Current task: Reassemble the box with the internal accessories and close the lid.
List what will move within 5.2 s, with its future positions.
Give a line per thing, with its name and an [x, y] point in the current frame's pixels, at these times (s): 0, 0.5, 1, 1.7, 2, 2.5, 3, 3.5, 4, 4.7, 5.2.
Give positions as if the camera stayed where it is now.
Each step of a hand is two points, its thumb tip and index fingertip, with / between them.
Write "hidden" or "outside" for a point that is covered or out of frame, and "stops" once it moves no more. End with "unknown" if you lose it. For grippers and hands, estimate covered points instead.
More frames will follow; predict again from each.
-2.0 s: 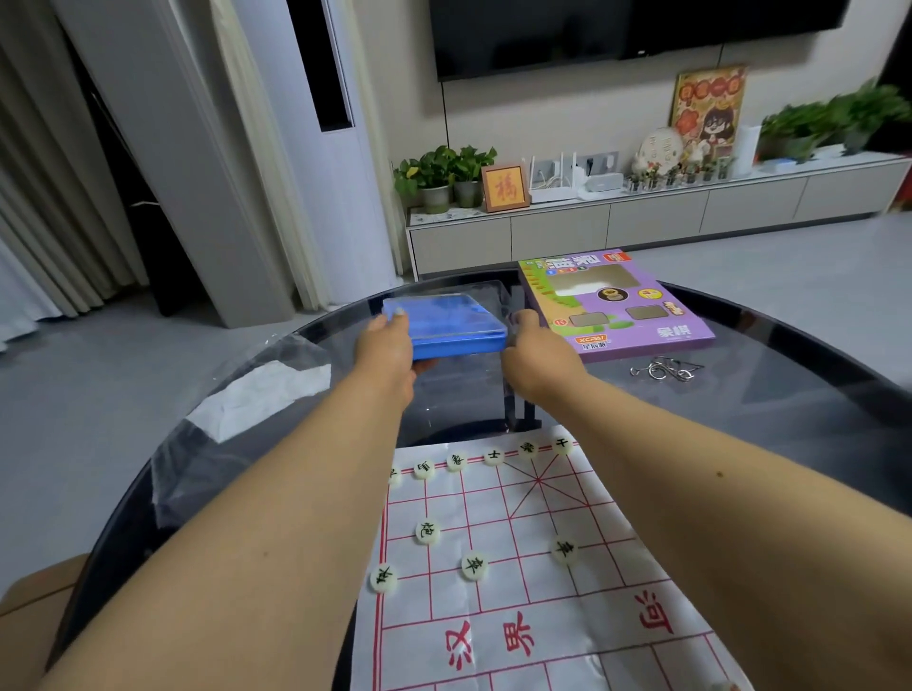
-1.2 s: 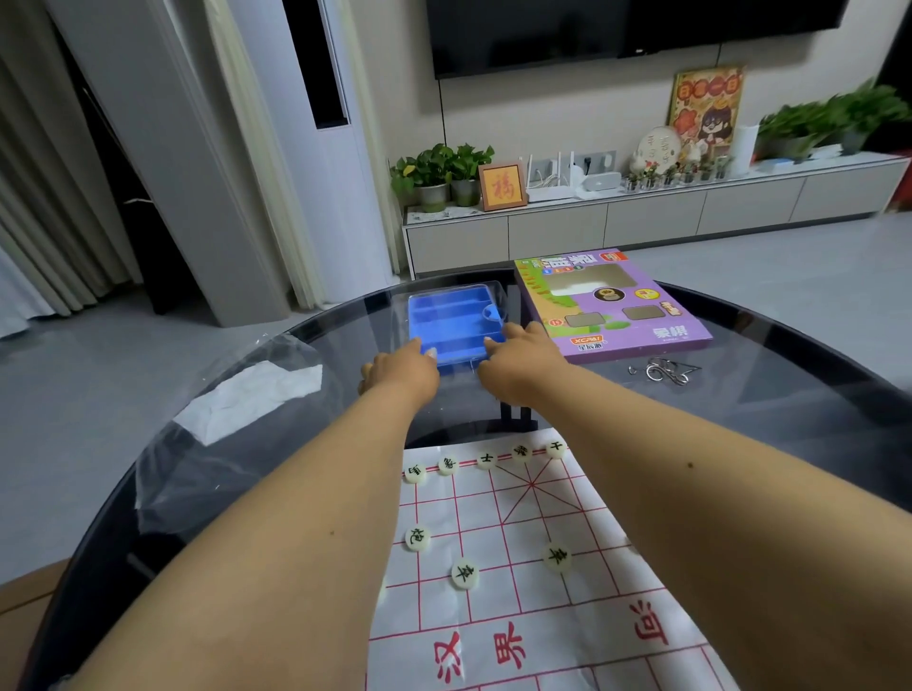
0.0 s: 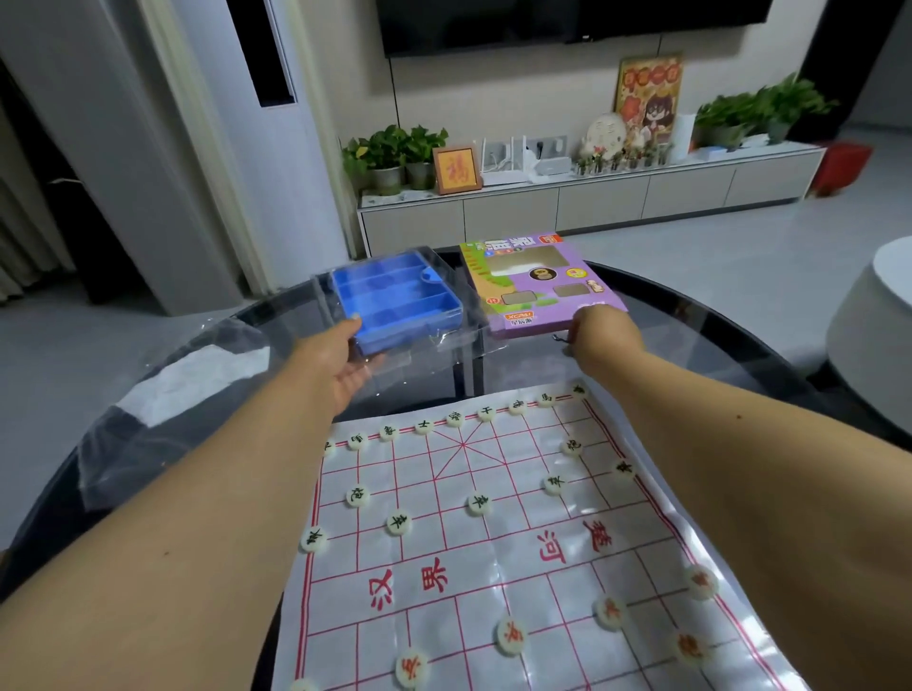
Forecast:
blue plastic case with clear lid: [395, 299] [403, 295] [411, 294] [420, 301] [415, 302] [407, 302] [406, 284] [481, 257] [556, 253] [473, 266] [423, 255]
clear plastic insert tray: [409, 342] [417, 337] [425, 336] [432, 341] [430, 343] [421, 343] [412, 325] [498, 293] [574, 287] [501, 288] [453, 280]
purple cardboard chess box: [539, 282] [539, 282] [539, 282] [539, 282] [539, 282] [539, 282] [539, 282] [539, 282] [528, 306] [475, 329] [408, 320]
metal wire puzzle: [560, 306] [525, 273] [509, 283] [509, 327] [504, 328] [498, 329] [536, 317] [576, 305] [618, 291] [584, 293] [555, 275]
metal wire puzzle: [575, 343] [575, 343] [575, 343] [575, 343] [568, 353] [544, 296] [520, 306] [497, 315] [570, 300] [556, 319] [533, 308]
left hand: [366, 322]/[371, 327] [374, 317]/[373, 323] [385, 313]/[383, 316] [395, 322]/[393, 324] [392, 322]/[391, 324] [386, 323]/[383, 327] [389, 307]/[390, 309] [455, 275]/[461, 278] [450, 288]/[503, 315] [416, 361]/[410, 336] [351, 343]/[349, 341]
right hand: [573, 346]/[580, 342] [527, 274]/[528, 266] [520, 276]/[519, 279] [594, 344]/[588, 349] [567, 347]/[588, 352] [540, 284]/[552, 294] [424, 316]/[425, 316] [525, 273]/[522, 284] [616, 273]/[606, 279] [578, 275]/[560, 279] [545, 263]/[517, 269]

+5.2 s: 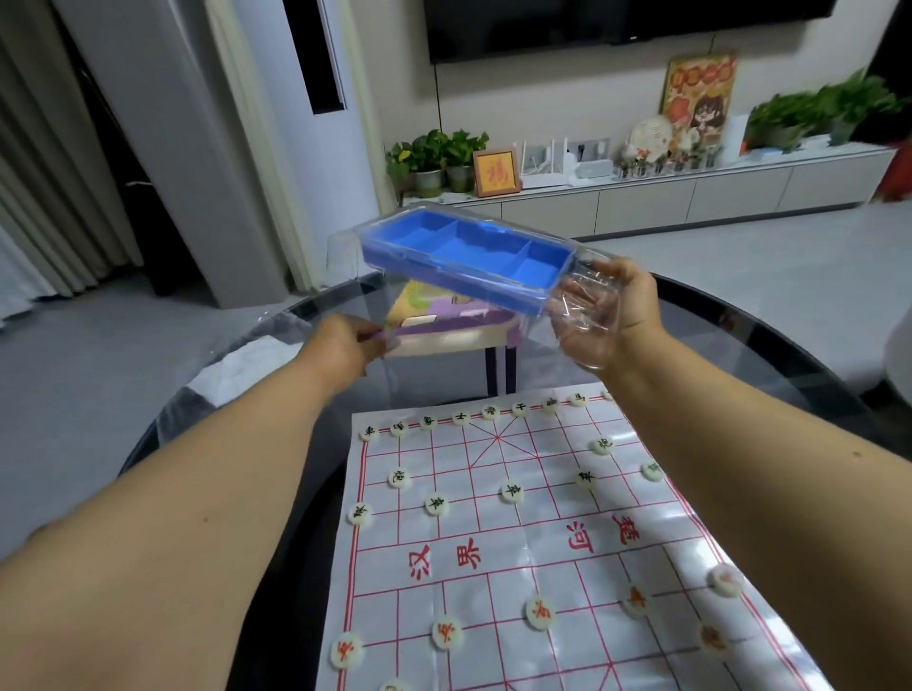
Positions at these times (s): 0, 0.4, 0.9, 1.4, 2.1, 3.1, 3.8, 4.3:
blue plastic case with clear lid: [466, 256] [471, 287] [518, 323] [520, 322] [529, 300] [454, 311] [447, 307] [454, 301]
clear plastic insert tray: [494, 281] [506, 312] [550, 343] [553, 342] [561, 317] [472, 325] [456, 314] [465, 304]
purple cardboard chess box: [450, 316] [454, 294] [459, 265] [455, 267] [446, 273] [443, 287] [445, 294] [451, 296]
metal wire puzzle: [593, 278] [611, 303] [644, 312] [645, 313] hidden hidden hidden hidden
metal wire puzzle: [570, 309] [619, 338] [656, 350] [653, 350] [632, 337] hidden hidden hidden
right hand: [583, 266]/[556, 271] [593, 267]/[570, 283] [631, 297]/[629, 320] [633, 297]/[622, 321] [643, 286]/[617, 294] [501, 303]/[498, 334] [515, 287]/[511, 283] [523, 295]/[521, 277]

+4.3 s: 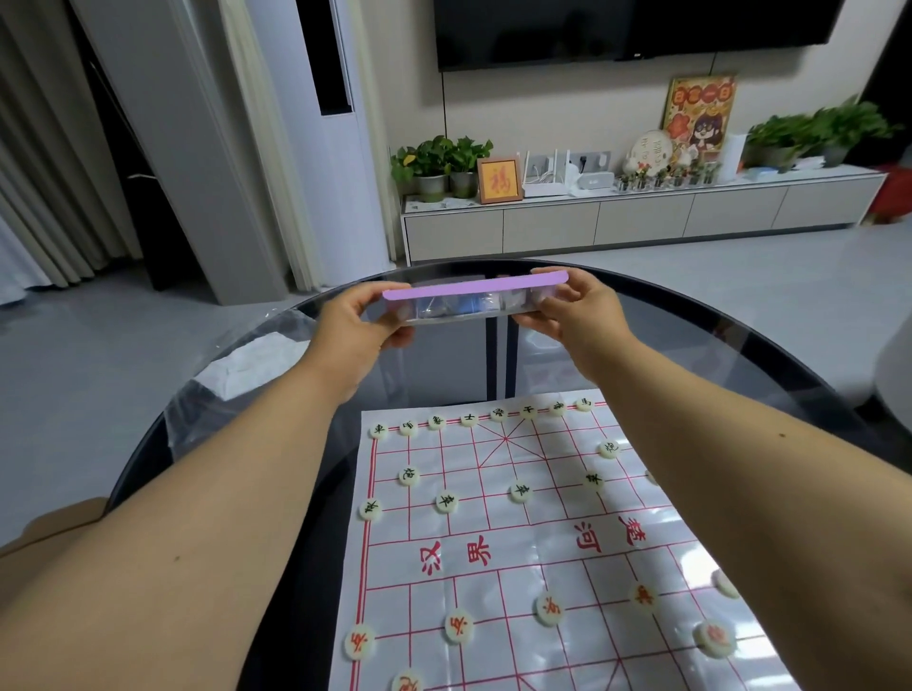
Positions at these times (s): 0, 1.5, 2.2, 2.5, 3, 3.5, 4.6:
purple cardboard chess box: [476, 296] [468, 278] [466, 281] [464, 283] [462, 285] [460, 290] [461, 292]
left hand: [407, 307]/[411, 288] [413, 299]/[403, 266] [412, 301]/[401, 267] [406, 302]/[398, 273] stops
right hand: [535, 300]/[532, 283] [516, 286]/[536, 251] [519, 286]/[534, 254] [518, 292]/[532, 262] [522, 289]/[533, 257] [516, 299]/[529, 269] [524, 300]/[536, 266]

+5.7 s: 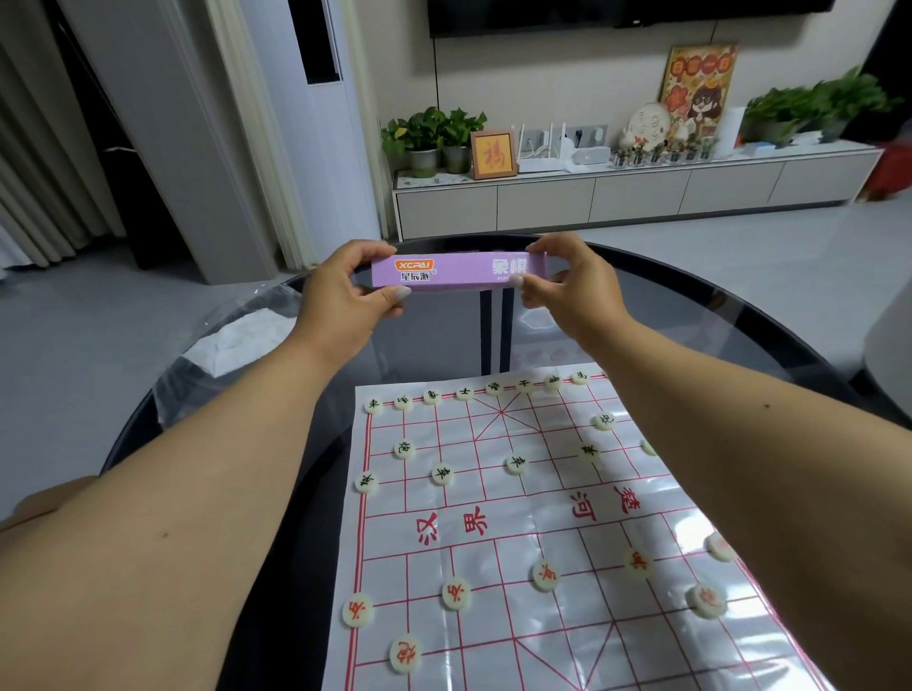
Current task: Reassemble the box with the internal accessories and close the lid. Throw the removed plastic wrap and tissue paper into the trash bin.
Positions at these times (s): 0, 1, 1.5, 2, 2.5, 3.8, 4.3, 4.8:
blue plastic case with clear lid: hidden hidden [543, 267] [671, 281] [708, 305] [719, 313] stops
purple cardboard chess box: [459, 269] [452, 275] [549, 292] [668, 312] [693, 335] [723, 336] stops
white Chinese chess board sheet with pieces: [529, 514] [529, 514] [529, 514] [529, 514] [529, 514] [524, 505] [510, 452] [502, 445]
clear plastic wrap: [224, 358] [224, 358] [224, 358] [224, 358] [224, 358] [224, 358] [224, 358] [252, 361]
left hand: [405, 289]/[394, 254] [395, 287]/[377, 268] [489, 249]/[514, 283] [679, 272]/[657, 335] [761, 316]/[691, 372] [467, 400]/[458, 402] [457, 349]/[452, 352] [285, 401]/[264, 390]
right hand: [510, 276]/[529, 252] [510, 272]/[521, 252] [669, 259]/[626, 291] [834, 286]/[767, 319] [908, 330]/[831, 366] [524, 387]/[525, 401] [511, 342]/[512, 354] [433, 339]/[447, 370]

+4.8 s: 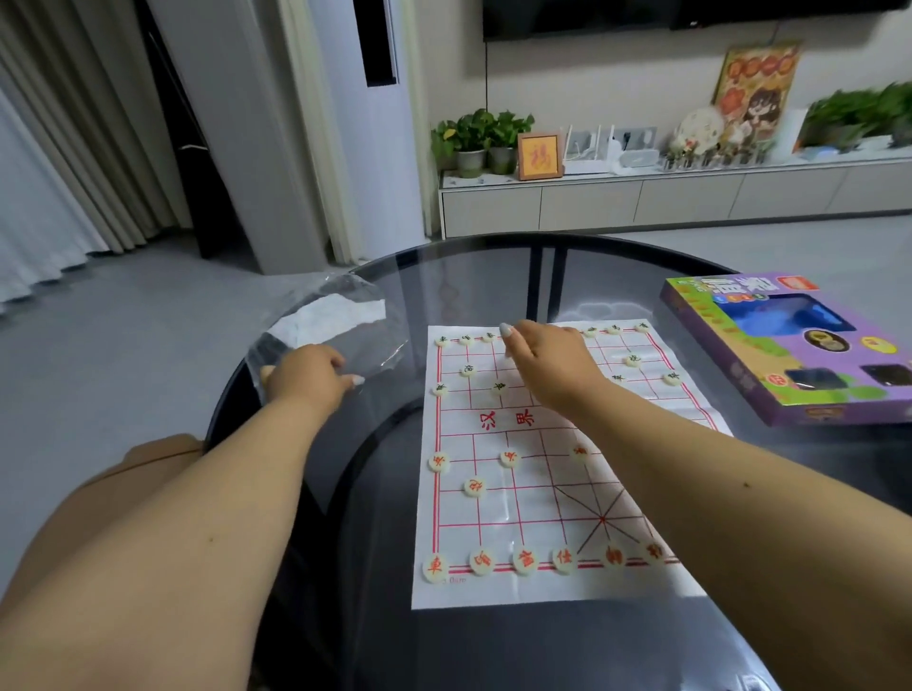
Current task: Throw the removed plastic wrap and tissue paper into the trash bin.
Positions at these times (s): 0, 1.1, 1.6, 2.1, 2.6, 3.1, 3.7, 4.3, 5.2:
clear plastic wrap: [328, 339] [320, 355] [322, 368] [307, 337] [331, 307] [363, 356] [369, 358] [381, 375] [361, 386]
left hand: [360, 374]/[341, 364] [261, 351]/[234, 373] [260, 356]/[256, 353] [247, 313]/[250, 245] [231, 251]/[232, 204] [250, 325]/[233, 254] [332, 343]/[326, 340] [324, 381]/[315, 320] [339, 416]/[324, 347]
right hand: [503, 322]/[511, 353] [340, 379]/[352, 391] [345, 382]/[377, 407] [366, 322]/[395, 340] [384, 329]/[390, 345] [459, 313]/[525, 208] [400, 224]/[420, 176] [418, 360]/[421, 309] [349, 417]/[327, 300]

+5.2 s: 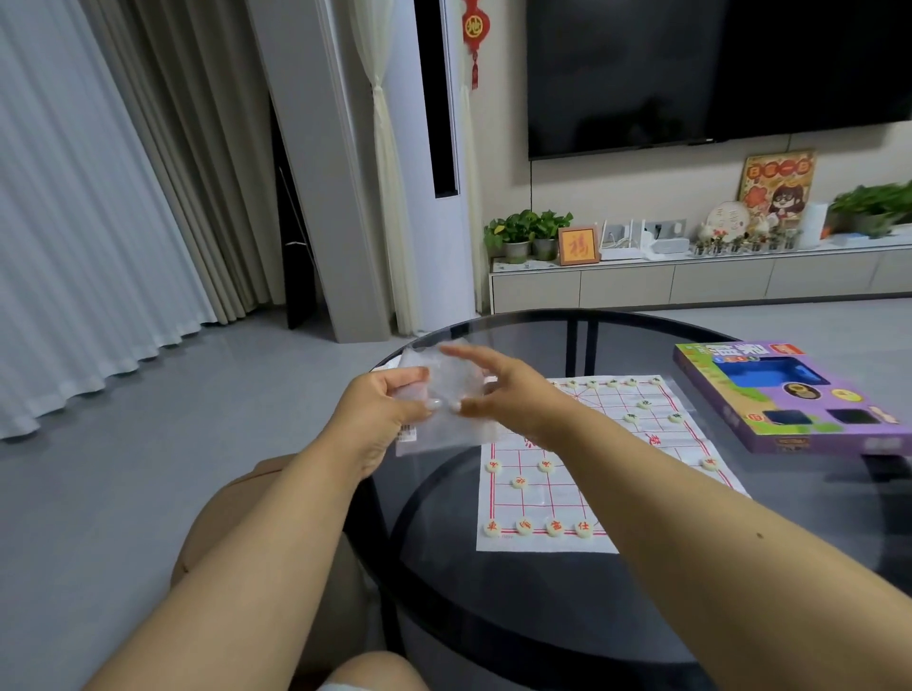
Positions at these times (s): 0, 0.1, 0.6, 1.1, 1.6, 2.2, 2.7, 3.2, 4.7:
clear plastic wrap: [446, 402] [440, 410] [423, 417] [397, 412] [379, 403] [353, 423] [299, 477] [210, 578] [248, 529]
white tissue paper: [405, 360] [405, 360] [405, 360] [405, 360] [401, 367] [386, 389] [288, 453] [196, 552] [226, 512]
brown trash bin lid: [228, 520] [228, 520] [228, 520] [228, 520] [228, 520] [228, 520] [228, 520] [262, 511] [246, 463]
left hand: [441, 409]/[430, 372] [434, 416]/[432, 385] [409, 411]/[413, 378] [399, 424]/[392, 391] [366, 400]/[360, 407] [334, 424]/[345, 407] [280, 426]/[303, 431] [173, 513]/[196, 535] [228, 510]/[214, 505]
right hand: [449, 406]/[440, 342] [447, 424]/[441, 382] [419, 386]/[424, 369] [403, 410]/[401, 399] [399, 370]/[400, 366] [400, 383]/[405, 382] [289, 450]/[288, 443] [264, 559]/[242, 538] [273, 519]/[267, 487]

